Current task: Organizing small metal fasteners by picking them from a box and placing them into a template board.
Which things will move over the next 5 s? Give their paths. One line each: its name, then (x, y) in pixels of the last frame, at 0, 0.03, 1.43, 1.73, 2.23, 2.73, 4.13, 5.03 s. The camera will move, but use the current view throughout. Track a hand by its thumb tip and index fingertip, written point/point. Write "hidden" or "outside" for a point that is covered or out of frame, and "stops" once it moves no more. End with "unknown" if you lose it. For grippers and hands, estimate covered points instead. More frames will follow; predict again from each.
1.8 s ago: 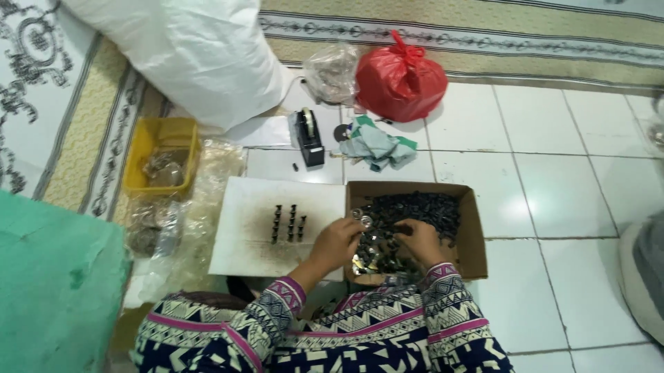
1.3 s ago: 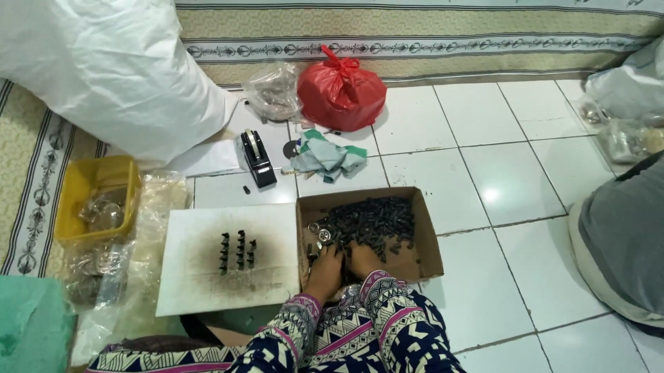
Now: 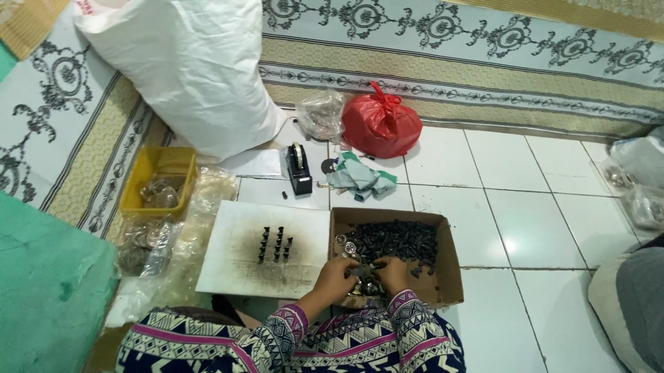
small black fastener: hidden hidden hidden hidden hidden (360, 257) (301, 254) (259, 225)
left hand: (354, 277)/(357, 264) (352, 277)/(355, 265) (352, 278)/(356, 267) (353, 278)/(359, 271) (359, 276)/(360, 267) (358, 263)/(356, 254) (294, 261)/(296, 252) (259, 228)/(260, 223)
right hand: (375, 273)/(374, 265) (374, 274)/(374, 266) (366, 271)/(365, 262) (366, 273)/(362, 271) (366, 270)/(360, 270) (363, 258)/(362, 253) (304, 256)/(303, 251) (257, 222)/(257, 221)

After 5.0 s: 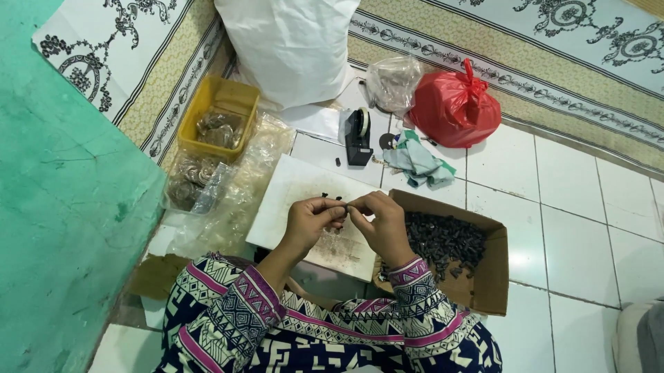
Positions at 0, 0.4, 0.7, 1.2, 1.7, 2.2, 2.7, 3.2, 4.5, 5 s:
small black fastener: hidden hidden hidden hidden hidden hidden hidden (425, 259) (384, 220) (361, 212)
left hand: (344, 211)/(343, 205) (345, 198)/(347, 191) (348, 199)/(353, 191) (345, 202)/(351, 197) (350, 207)/(356, 200) (426, 267)/(431, 261) (423, 271)/(426, 267) (422, 268)/(425, 265) (361, 225)/(366, 221) (355, 215)/(359, 210)
right hand: (350, 207)/(350, 206) (354, 206)/(357, 194) (360, 204)/(363, 198) (355, 211)/(354, 206) (380, 218)/(376, 208) (454, 273)/(454, 264) (423, 268)/(422, 268) (425, 261)/(429, 258) (390, 220)/(387, 219) (368, 211)/(367, 209)

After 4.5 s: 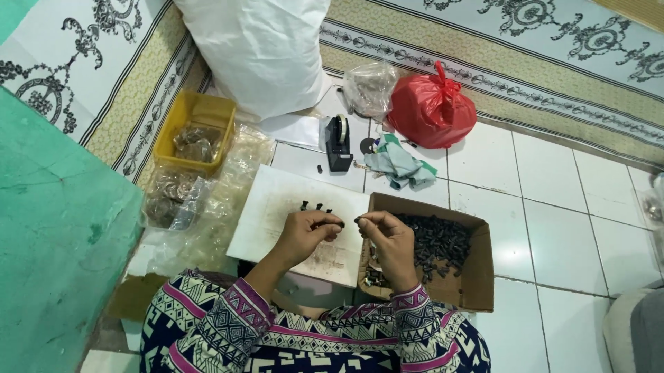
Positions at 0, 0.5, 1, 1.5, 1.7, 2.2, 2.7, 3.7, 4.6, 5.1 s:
small black fastener: (358, 221) (334, 214) (331, 212) (336, 202) (338, 206) (332, 207) (336, 209) (343, 212) stops
left hand: (335, 228)/(340, 223) (329, 218)/(333, 213) (327, 218)/(330, 212) (331, 203)/(337, 192) (325, 200)/(334, 191) (328, 204)/(335, 196) (328, 207)/(336, 199) (408, 260)/(423, 235) (393, 263)/(402, 251) (398, 274)/(399, 260)
right hand: (361, 220)/(359, 219) (338, 212)/(337, 211) (336, 215)/(335, 211) (340, 206)/(343, 198) (341, 208)/(343, 202) (337, 210)/(338, 204) (349, 215)/(343, 206) (414, 260)/(424, 241) (410, 257)/(409, 255) (408, 265)/(408, 266)

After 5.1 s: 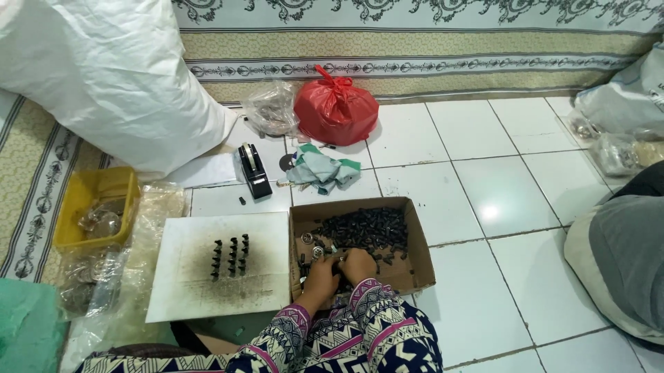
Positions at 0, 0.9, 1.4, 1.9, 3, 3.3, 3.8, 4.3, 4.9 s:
small black fastener: hidden (294, 280) (287, 278) (270, 255) (237, 258) (242, 257) (250, 268) (263, 269) (257, 268)
left hand: (337, 276)/(336, 262) (292, 283)/(286, 277) (283, 284)/(281, 280) (262, 266)/(263, 261) (235, 263)/(237, 256) (236, 261)/(239, 252) (238, 271)/(248, 257) (250, 275)/(257, 264) (301, 297)/(306, 289)
right hand: (344, 264)/(346, 264) (295, 288)/(297, 279) (289, 282)/(292, 277) (274, 258)/(275, 255) (240, 259)/(240, 253) (248, 261)/(252, 253) (259, 272)/(257, 268) (266, 274)/(268, 264) (351, 278)/(351, 266)

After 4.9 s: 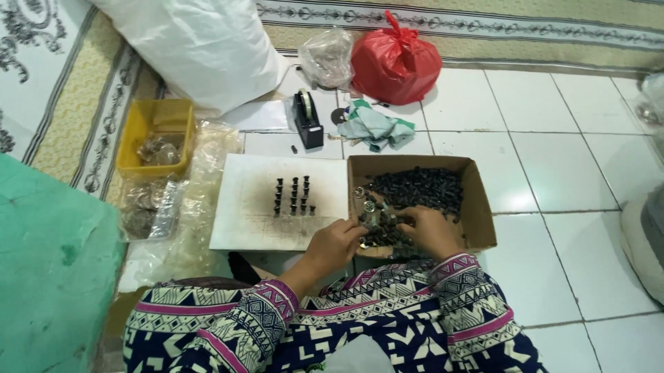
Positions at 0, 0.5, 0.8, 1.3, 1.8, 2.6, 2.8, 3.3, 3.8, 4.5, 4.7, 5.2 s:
small black fastener: hidden hidden hidden hidden hidden (328, 225) (316, 214) (308, 211) (308, 219) (316, 225) (315, 217) (314, 192)
left hand: (358, 238)/(363, 231) (378, 228)/(381, 227) (375, 233)/(384, 219) (375, 229)/(381, 223) (386, 219)/(385, 214) (325, 232)/(325, 225) (316, 224)/(314, 218) (312, 222)/(309, 214) (310, 229)/(309, 222) (317, 237)/(317, 212) (317, 230)/(316, 208) (307, 199)/(307, 181)
right hand: (402, 229)/(401, 219) (392, 226)/(393, 228) (385, 224)/(386, 228) (387, 222)/(388, 227) (391, 212)/(391, 219) (333, 225)/(332, 230) (321, 216)/(320, 218) (315, 211)/(315, 208) (313, 221)/(317, 222) (319, 228)/(320, 225) (318, 218)/(319, 215) (318, 195)/(319, 189)

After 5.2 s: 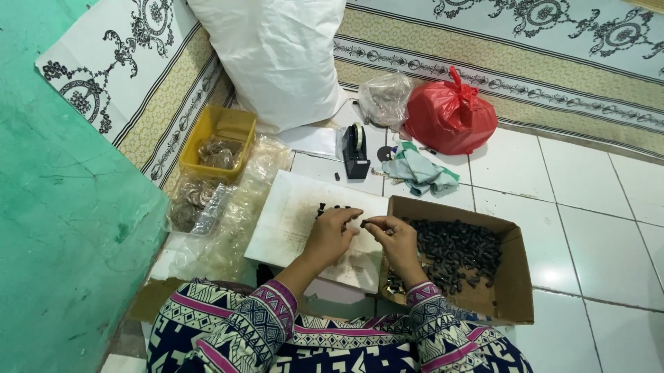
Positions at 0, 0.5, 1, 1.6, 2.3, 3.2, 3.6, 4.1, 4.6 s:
small black fastener: (363, 224) (350, 234) stops
small black fastener: hidden hidden hidden hidden hidden hidden (374, 269) (376, 255) (371, 261)
left hand: (356, 229)/(359, 213) (341, 231)/(356, 219) (342, 235)/(358, 222) (416, 279)/(431, 270) (408, 287)/(414, 277) (397, 262)/(397, 263) (366, 269)/(368, 270) (366, 268)/(367, 259) (368, 269)/(367, 262)
right hand: (365, 227)/(368, 222) (352, 238)/(352, 232) (359, 240)/(359, 230) (432, 279)/(433, 270) (421, 267)/(418, 273) (404, 272)/(405, 265) (379, 268)/(375, 268) (382, 259)/(378, 257) (378, 265)/(376, 263)

